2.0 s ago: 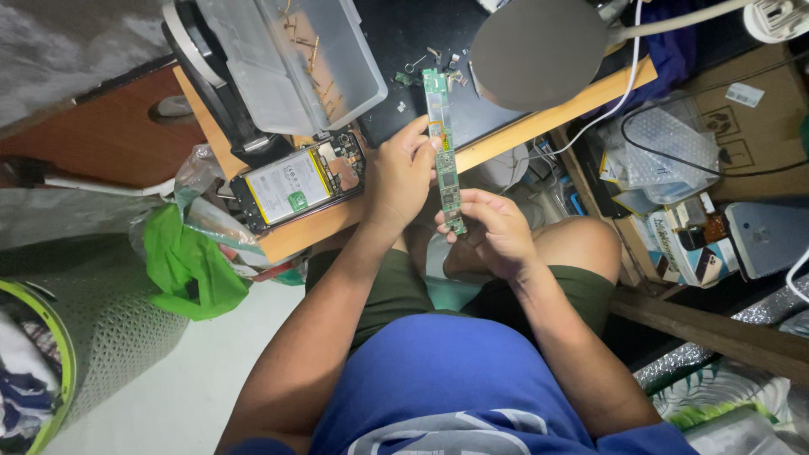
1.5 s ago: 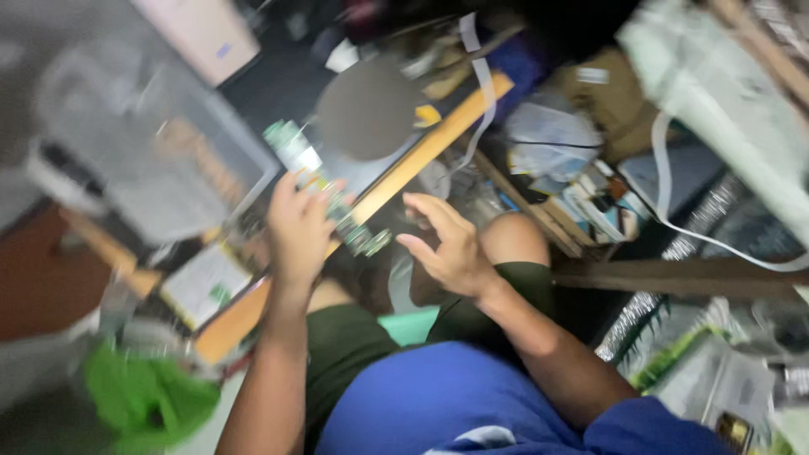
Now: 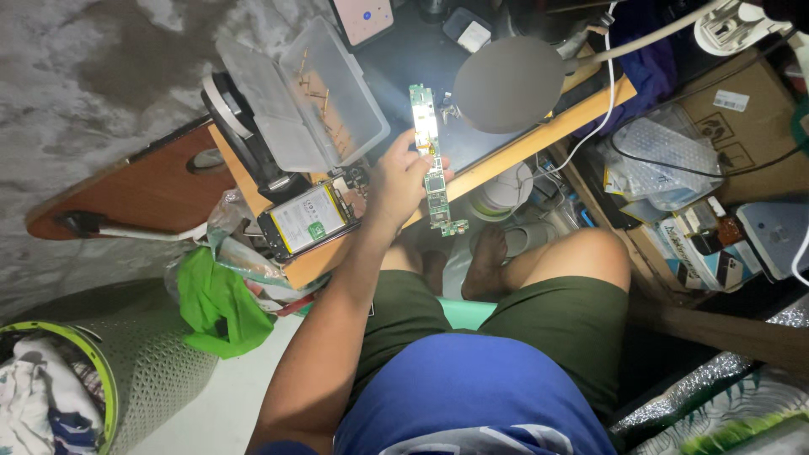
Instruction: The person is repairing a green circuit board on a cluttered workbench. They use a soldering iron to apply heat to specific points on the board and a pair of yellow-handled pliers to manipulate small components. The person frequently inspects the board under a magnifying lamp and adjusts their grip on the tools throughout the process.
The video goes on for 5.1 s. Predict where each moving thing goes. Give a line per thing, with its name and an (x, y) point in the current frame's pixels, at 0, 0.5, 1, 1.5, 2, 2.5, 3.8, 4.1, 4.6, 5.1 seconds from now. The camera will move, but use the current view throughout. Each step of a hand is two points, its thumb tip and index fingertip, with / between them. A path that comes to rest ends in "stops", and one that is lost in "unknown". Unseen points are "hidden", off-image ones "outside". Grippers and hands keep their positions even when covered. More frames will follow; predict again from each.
long green circuit board: (431, 161) (433, 162) (432, 162) (431, 163) (435, 168) (438, 170) (431, 176) (428, 206) (413, 203) (422, 182)
yellow and black handled pliers: hidden (505, 248) (478, 223) (477, 215) (482, 214) (485, 191) (479, 166) (638, 262) outside hidden
left hand: (428, 159)/(430, 131) (430, 162)/(430, 133) (430, 162)/(431, 132) (429, 165)/(432, 135) (423, 164)/(436, 144) (427, 165)/(439, 144) (430, 173)/(433, 154) (424, 184)/(427, 167) (411, 186)/(410, 167) (419, 174)/(415, 154)

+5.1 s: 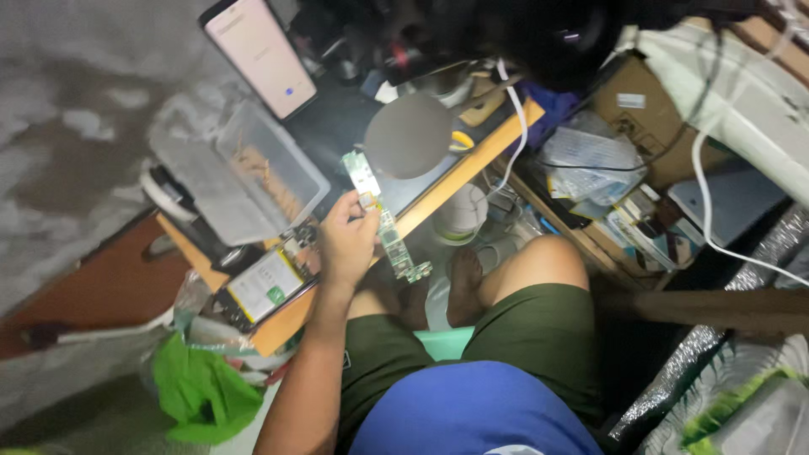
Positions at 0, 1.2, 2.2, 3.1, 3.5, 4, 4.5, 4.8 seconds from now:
long green circuit board: (380, 219) (366, 208) (380, 209) stops
slim silver pen-shaped tool: hidden hidden hidden (495, 189) (456, 187) (438, 217) (423, 237) (428, 231)
left hand: (375, 213)/(369, 194) (364, 199)/(356, 173) (374, 201)/(370, 175) (373, 197)/(373, 178) (375, 194)/(379, 177) (382, 198)/(381, 179) (385, 198)/(379, 175) (388, 198)/(381, 170)
right hand: (738, 209)/(758, 201) (792, 135)/(785, 124) (805, 29)/(807, 22) (494, 182)/(494, 181) (450, 182)/(438, 183) (417, 216)/(411, 206) (401, 219)/(394, 208) (405, 215)/(396, 200)

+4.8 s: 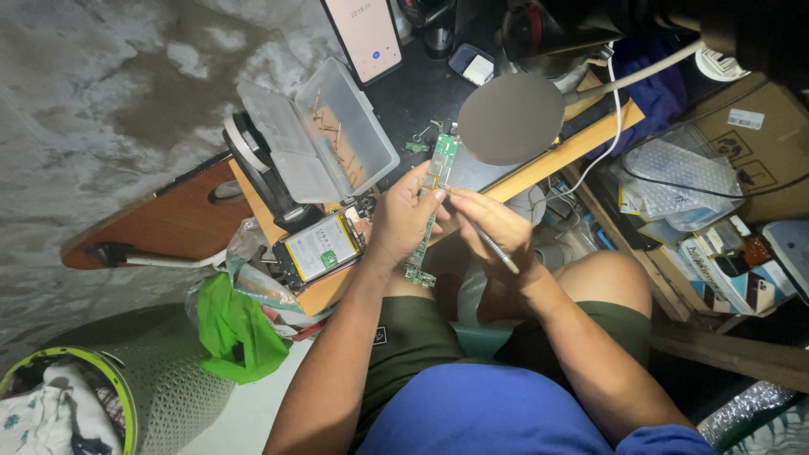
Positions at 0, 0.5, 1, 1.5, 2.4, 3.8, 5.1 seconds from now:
left hand: (443, 191)/(440, 160) (440, 188)/(440, 160) (439, 188)/(444, 161) (440, 184)/(448, 155) (437, 177)/(443, 154) (431, 185)/(440, 160) (427, 180)/(439, 163)
right hand: (462, 213)/(457, 195) (459, 224)/(450, 204) (459, 213)/(454, 200) (463, 211)/(458, 199) (461, 216)/(450, 207) (461, 219)/(446, 203) (456, 221)/(441, 200)

